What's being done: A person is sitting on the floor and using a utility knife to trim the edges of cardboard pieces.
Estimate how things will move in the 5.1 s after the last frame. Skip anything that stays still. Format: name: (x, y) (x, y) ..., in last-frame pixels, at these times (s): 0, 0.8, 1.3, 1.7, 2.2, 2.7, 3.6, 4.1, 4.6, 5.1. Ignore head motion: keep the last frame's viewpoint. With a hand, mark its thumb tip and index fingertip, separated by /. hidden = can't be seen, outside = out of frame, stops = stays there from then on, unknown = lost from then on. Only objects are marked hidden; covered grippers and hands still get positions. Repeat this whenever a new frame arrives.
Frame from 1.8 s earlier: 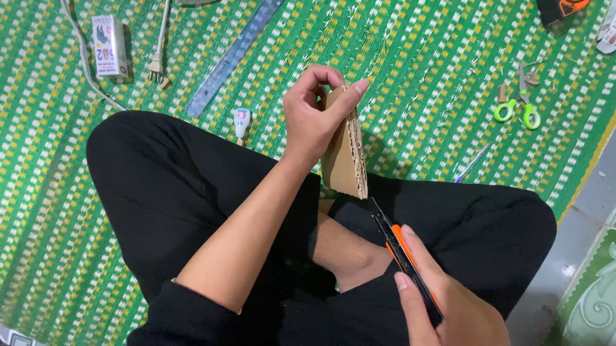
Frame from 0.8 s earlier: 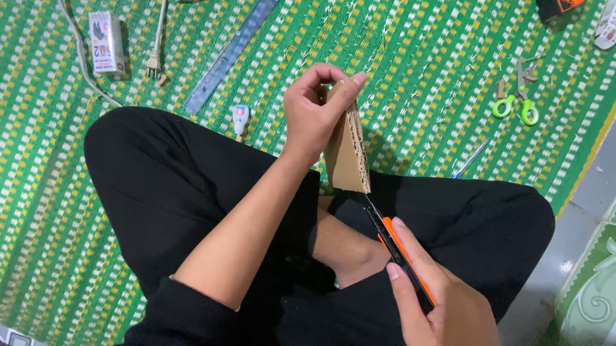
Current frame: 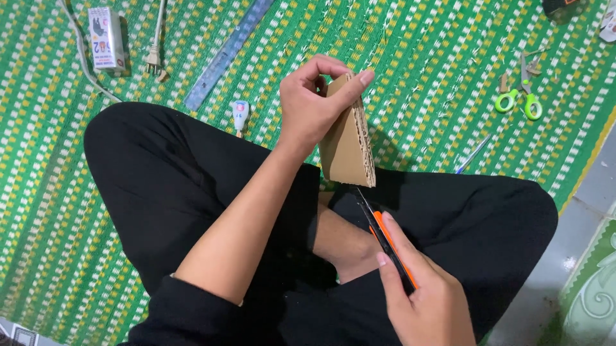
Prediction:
orange utility knife: (387, 240) (408, 222) (420, 244) (394, 225) (403, 240) (416, 235) (433, 115) (449, 117) (476, 141) (415, 111)
large rectangular cardboard piece: (348, 141) (346, 143) (343, 142) (343, 143) (343, 143) (342, 144) (360, 143) (369, 104) (391, 134) (349, 103)
left hand: (365, 79)/(348, 84) (362, 82)/(345, 87) (365, 81)/(349, 90) (366, 80)/(350, 90) (365, 80)/(350, 89) (365, 78)/(351, 90) (368, 112)/(373, 61) (361, 150)/(368, 106) (375, 161)/(386, 129) (344, 72)/(342, 83)
right hand: (383, 267)/(384, 222) (404, 257)/(413, 208) (440, 275)/(432, 253) (409, 247)/(401, 225) (414, 266)/(416, 230) (445, 258)/(428, 231) (456, 129)/(457, 91) (459, 123)/(480, 103) (501, 144)/(517, 130) (438, 127)/(409, 105)

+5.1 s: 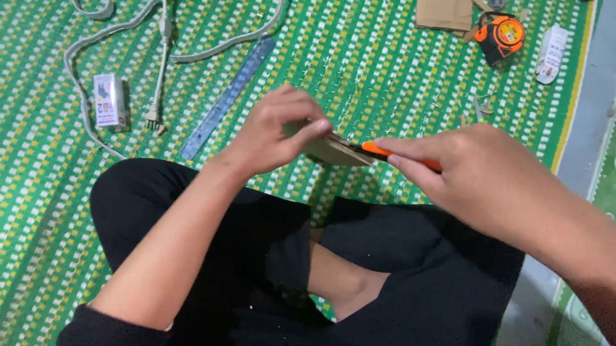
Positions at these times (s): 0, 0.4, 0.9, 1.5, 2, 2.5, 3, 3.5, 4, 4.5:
orange utility knife: (387, 153) (369, 139) (359, 143) (372, 149) (367, 150) (370, 156) (396, 183) (490, 204) (373, 166) (420, 166)
large rectangular cardboard piece: (332, 148) (324, 139) (325, 142) (327, 143) (324, 143) (325, 145) (325, 144) (322, 141) (318, 144) (316, 150)
left hand: (326, 124)/(325, 132) (322, 91)/(309, 96) (311, 97)/(307, 94) (313, 97)/(304, 95) (310, 96)/(303, 93) (312, 97)/(304, 92) (307, 96)/(299, 90) (307, 96)/(297, 89) (320, 105)/(307, 101) (320, 107)/(316, 92)
right hand: (406, 165)/(381, 148) (394, 148)/(377, 145) (384, 151)/(379, 151) (398, 153)/(390, 152) (392, 157)/(384, 160) (393, 165)/(389, 160) (412, 181)/(476, 225) (470, 234)/(483, 215) (348, 157)/(354, 173) (389, 161)/(402, 168)

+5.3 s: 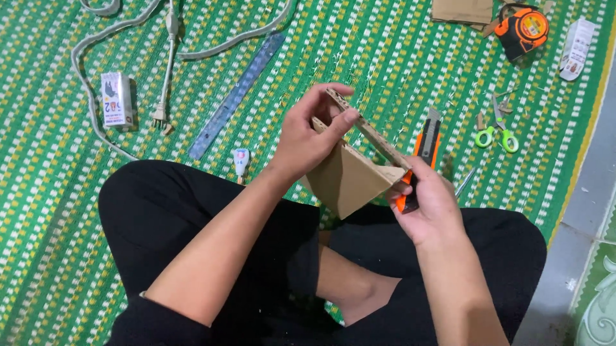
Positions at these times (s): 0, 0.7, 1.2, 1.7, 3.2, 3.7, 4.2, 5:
orange utility knife: (425, 154) (417, 214) (441, 197) (424, 114) (409, 143) (405, 145) (399, 144) (397, 176)
large rectangular cardboard piece: (345, 177) (338, 177) (363, 168) (332, 139) (332, 136) (331, 146) (331, 156) (331, 147)
small square cardboard piece: (371, 133) (366, 132) (379, 122) (431, 164) (421, 137) (415, 134) (418, 149) (413, 134)
left hand: (355, 116)/(351, 92) (347, 105)/(344, 102) (371, 145)/(355, 116) (402, 190)/(398, 192) (388, 161)/(380, 123) (387, 143)/(370, 109) (381, 134)/(376, 117) (375, 111)/(370, 107)
right hand: (412, 158)/(411, 163) (423, 230)/(405, 230) (434, 205)/(416, 208) (454, 145)/(431, 145) (405, 153)/(411, 151) (400, 152)/(406, 151) (397, 149)/(399, 148) (403, 173)/(391, 170)

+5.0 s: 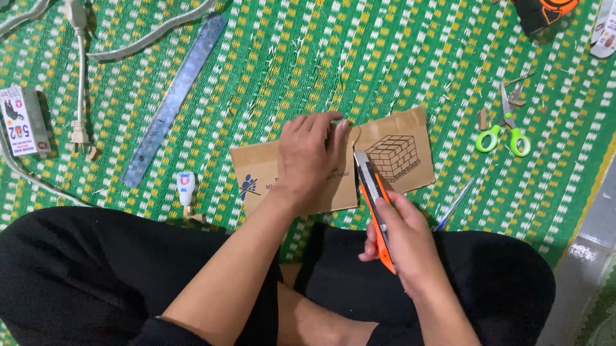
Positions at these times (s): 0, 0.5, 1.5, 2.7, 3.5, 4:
orange utility knife: (375, 204) (396, 267) outside outside outside outside
large rectangular cardboard piece: (287, 175) (285, 199) (252, 300) (250, 322) (257, 305) (266, 313)
small square cardboard piece: (395, 154) (423, 163) (416, 215) (413, 212) (423, 198) (427, 210)
left hand: (344, 123)/(337, 116) (359, 194)/(363, 165) (387, 272)/(375, 288) (404, 294)/(391, 303) (409, 277)/(387, 285) (417, 281)/(398, 288)
right hand: (381, 203)/(370, 193) (409, 249)/(365, 231) (431, 335)/(397, 297) outside/(414, 319) outside/(416, 308) outside/(424, 314)

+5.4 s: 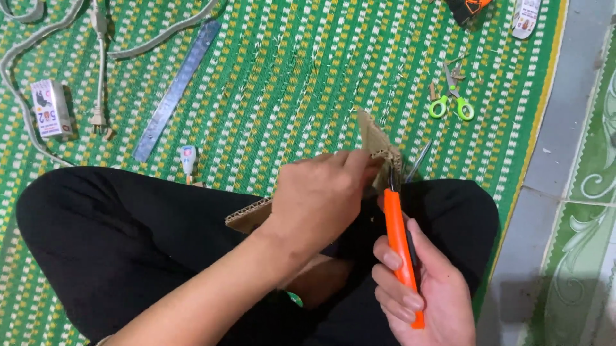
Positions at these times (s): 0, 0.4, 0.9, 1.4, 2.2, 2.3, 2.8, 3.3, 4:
orange utility knife: (400, 242) (407, 238) (453, 239) (449, 218) (452, 241) (455, 240) (459, 235) (463, 234) (465, 237)
large rectangular cardboard piece: (258, 214) (267, 218) (323, 185) (338, 177) outside (266, 2) stops
small square cardboard piece: (378, 146) (380, 145) (384, 137) (384, 137) (384, 137) (384, 137) (393, 142) (383, 145) (294, 142)
left hand: (367, 165)/(353, 171) (364, 178)/(361, 178) (364, 166)/(354, 159) (372, 227)/(372, 231) (292, 57)/(300, 8) (346, 114)/(344, 62) (415, 132)/(410, 102) (411, 176)/(400, 111) (279, 125)/(258, 85)
right hand: (417, 229)/(384, 207) (422, 224)/(392, 200) (462, 224)/(434, 201) (437, 212)/(437, 196) (433, 246)/(434, 224) (437, 245)/(435, 223) (439, 242)/(439, 218) (444, 240)/(443, 215) (450, 243)/(447, 216)

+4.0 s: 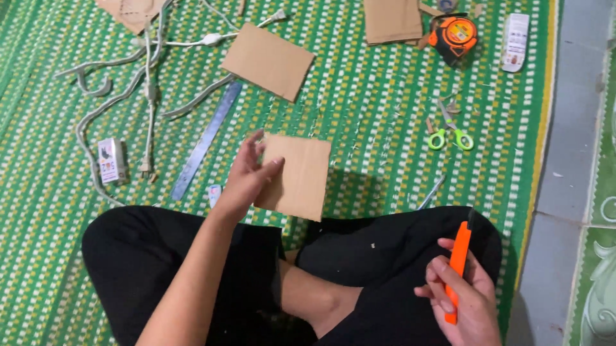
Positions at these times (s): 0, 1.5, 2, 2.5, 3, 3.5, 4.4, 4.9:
small square cardboard piece: (293, 177) (280, 191) (280, 191) (280, 191) (292, 192) (315, 182) (320, 178) (318, 175)
left hand: (278, 163)/(263, 132) (312, 313)/(308, 302) unknown
right hand: (442, 269)/(439, 242) (447, 268)/(446, 240) (444, 264)/(442, 236) (443, 264)/(441, 237) (440, 271)/(443, 240) (446, 268)/(447, 241) (464, 259)/(440, 236) (462, 253)/(442, 233)

